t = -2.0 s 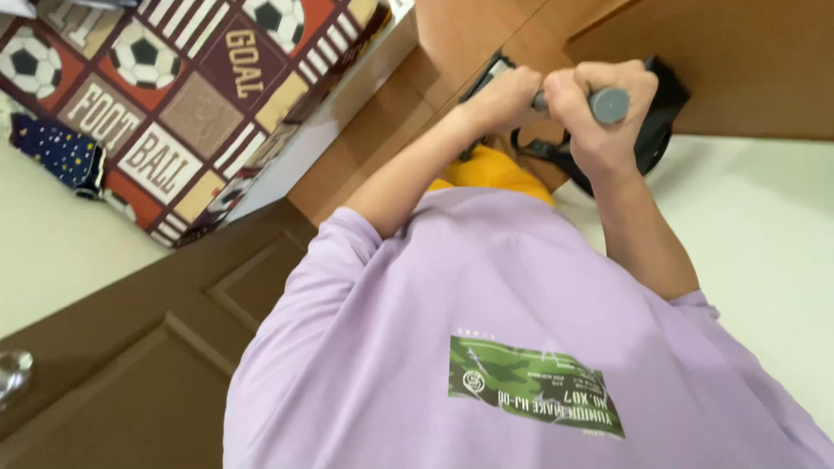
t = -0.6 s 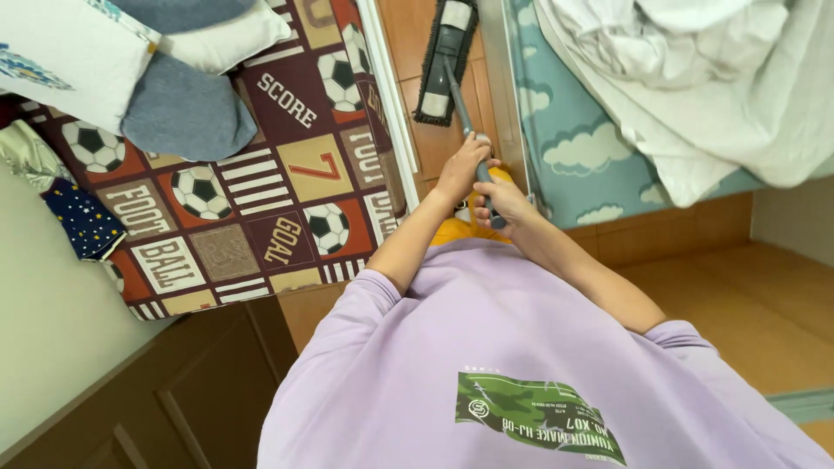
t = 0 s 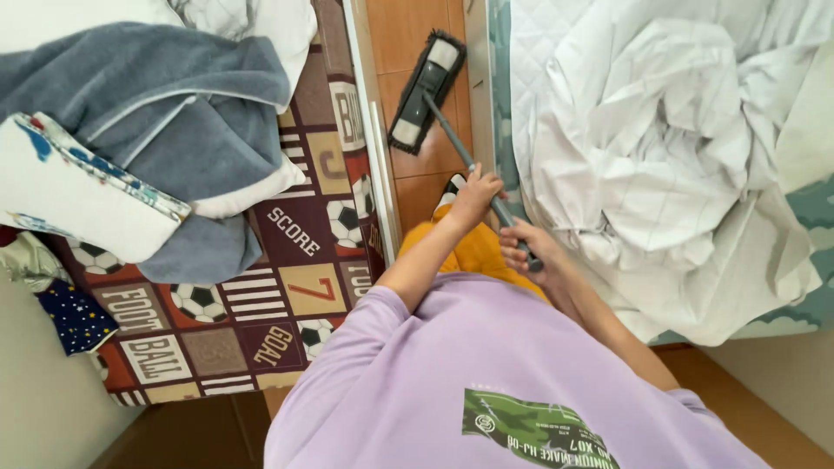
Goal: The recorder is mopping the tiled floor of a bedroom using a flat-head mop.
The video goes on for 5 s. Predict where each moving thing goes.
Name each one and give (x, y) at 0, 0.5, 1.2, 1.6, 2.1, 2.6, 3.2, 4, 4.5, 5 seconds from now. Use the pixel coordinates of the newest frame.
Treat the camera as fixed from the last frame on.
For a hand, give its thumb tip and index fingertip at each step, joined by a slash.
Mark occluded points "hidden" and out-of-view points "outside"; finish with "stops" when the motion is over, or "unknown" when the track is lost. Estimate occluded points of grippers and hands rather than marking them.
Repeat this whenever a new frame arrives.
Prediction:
grey flat-head mop: (456, 143) outside outside outside outside outside outside outside outside outside
left hand: (496, 197)/(500, 190) (482, 6)/(478, 2) outside outside outside outside outside outside outside outside
right hand: (505, 229)/(513, 234) (484, 10)/(489, 15) outside outside outside outside outside outside outside outside

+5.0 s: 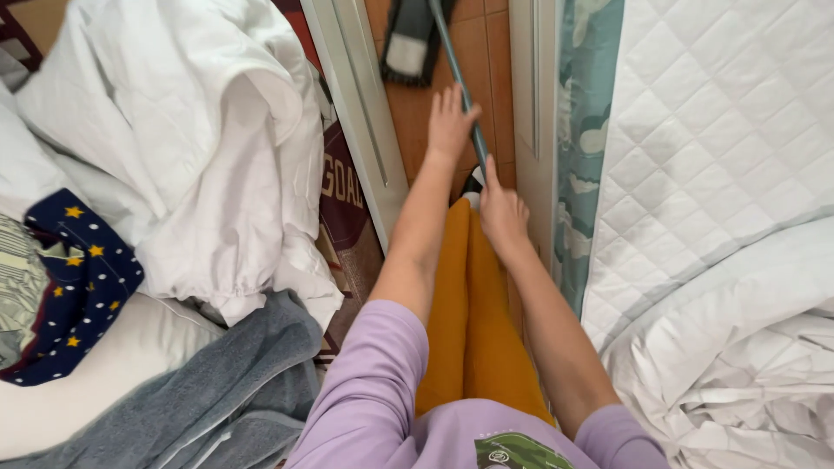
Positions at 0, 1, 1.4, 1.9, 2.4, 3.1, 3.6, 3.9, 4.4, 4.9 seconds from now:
grey flat-head mop: (457, 76) (473, 196) (464, 117) (477, 204) (473, 74) (456, 49) outside (458, 57) outside (480, 182)
left hand: (466, 117)/(474, 106) (488, 240)/(495, 227) (472, 147)/(481, 132) (506, 258)/(500, 244) (469, 53)/(482, 33) (476, 120)/(482, 107) (463, 48)/(467, 43) (474, 132)/(479, 126) (456, 45)/(465, 36) (499, 236)/(508, 230)
right hand: (486, 188)/(491, 156) (497, 305)/(503, 278) (477, 206)/(485, 176) (505, 304)/(512, 276) (473, 100)/(481, 66) (482, 163)/(491, 129) (470, 104)/(476, 64) (483, 184)/(492, 151) (459, 81)/(465, 45) (505, 289)/(513, 260)

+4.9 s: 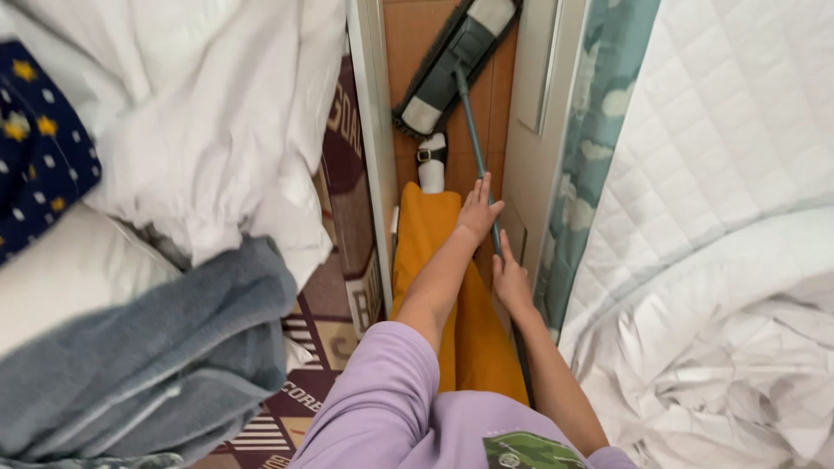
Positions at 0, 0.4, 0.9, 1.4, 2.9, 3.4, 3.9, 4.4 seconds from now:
grey flat-head mop: (477, 151) (471, 140) (469, 150) (471, 248) (466, 304) (464, 361) (463, 386) (456, 406)
left hand: (487, 212)/(496, 207) (486, 181)/(495, 173) (471, 182)/(481, 176) (482, 283)/(490, 276) (466, 312)/(476, 300) (465, 369)/(472, 360) (461, 396)/(467, 387) (447, 408)/(457, 399)
right hand: (495, 258)/(504, 230) (499, 244)/(505, 218) (478, 240)/(488, 215) (488, 340)/(496, 318) (475, 371)/(483, 355) (471, 437)/(479, 421) (468, 459)/(475, 443) outside/(461, 458)

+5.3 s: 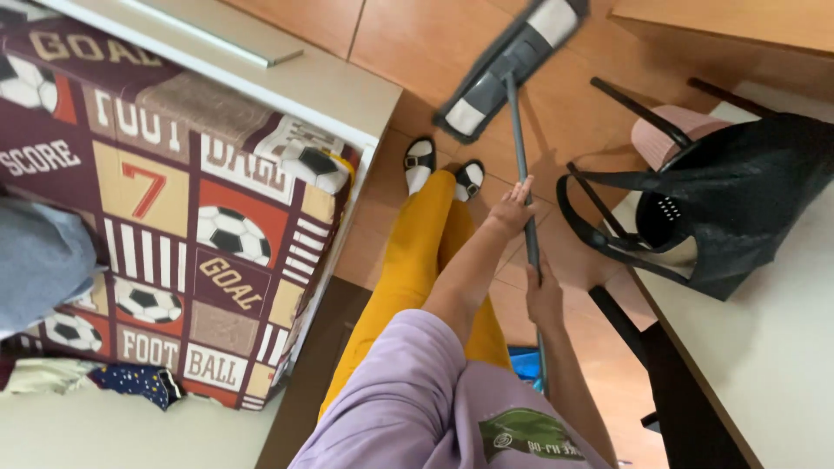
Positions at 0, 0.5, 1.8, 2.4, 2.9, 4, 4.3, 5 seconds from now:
grey flat-head mop: (521, 162) (537, 81) outside outside outside outside outside outside
left hand: (526, 215)/(534, 208) (523, 154)/(536, 148) outside outside outside outside (553, 38)/(569, 22) outside
right hand: (531, 263)/(542, 243) (544, 193)/(542, 182) (615, 38)/(627, 14) outside outside outside (575, 35)/(594, 23) outside

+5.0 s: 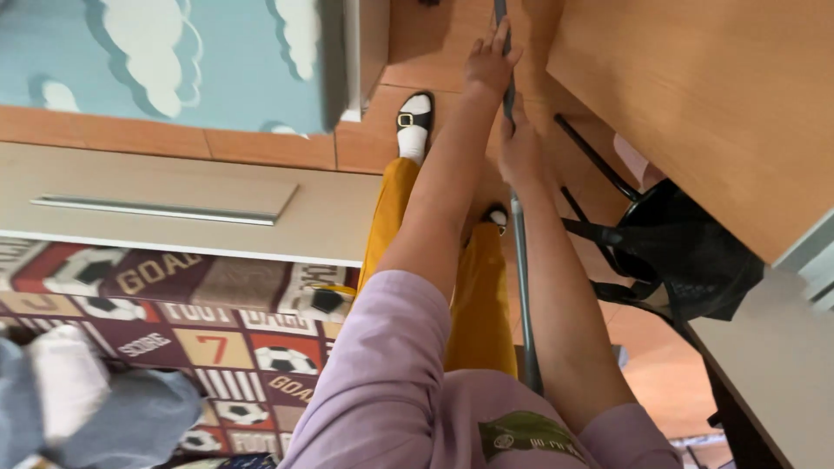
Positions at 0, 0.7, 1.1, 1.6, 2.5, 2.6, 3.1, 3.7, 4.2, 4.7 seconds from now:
grey flat-head mop: (502, 16) (510, 216) (464, 194) (553, 260) (521, 271) (533, 281) (516, 221) (524, 99) outside outside
left hand: (493, 75)/(518, 45) (528, 244)/(532, 234) (485, 204)/(489, 191) (582, 278)/(587, 266) (555, 278)/(556, 268) (567, 301)/(569, 289) (545, 247)/(548, 239) (516, 122)/(515, 85) outside outside
right hand: (506, 119)/(509, 94) (531, 310)/(536, 286) (498, 269)/(497, 246) (600, 339)/(596, 318) (574, 344)/(568, 325) (583, 361)/(581, 338) (557, 300)/(558, 279) (526, 105)/(522, 112) (543, 41)/(550, 18) outside

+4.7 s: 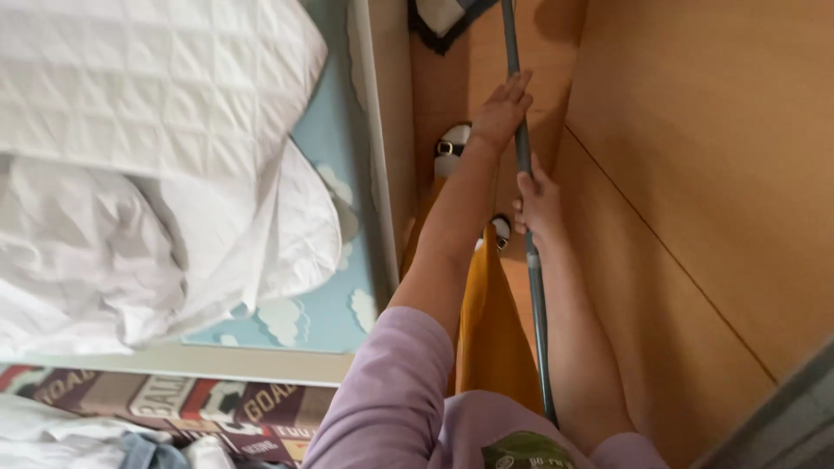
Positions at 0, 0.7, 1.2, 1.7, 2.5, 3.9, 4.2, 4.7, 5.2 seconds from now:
grey flat-head mop: (513, 65) (508, 113) (503, 23) (501, 84) (488, 207) (425, 318) (355, 308) (283, 296) (214, 290)
left hand: (511, 114)/(526, 97) (501, 178)/(518, 160) (485, 85)/(514, 59) (491, 133)/(507, 123) (495, 218)/(505, 202) (461, 313)/(462, 300) (391, 297)/(391, 287) (325, 283)/(322, 272) (256, 266)/(248, 260)
right hand: (522, 176)/(530, 156) (518, 226)/(514, 218) (503, 132)/(510, 112) (497, 221)/(510, 196) (494, 305)/(504, 283) (474, 393)/(470, 372) (398, 364)/(397, 344) (315, 345)/(317, 326) (223, 335)/(229, 317)

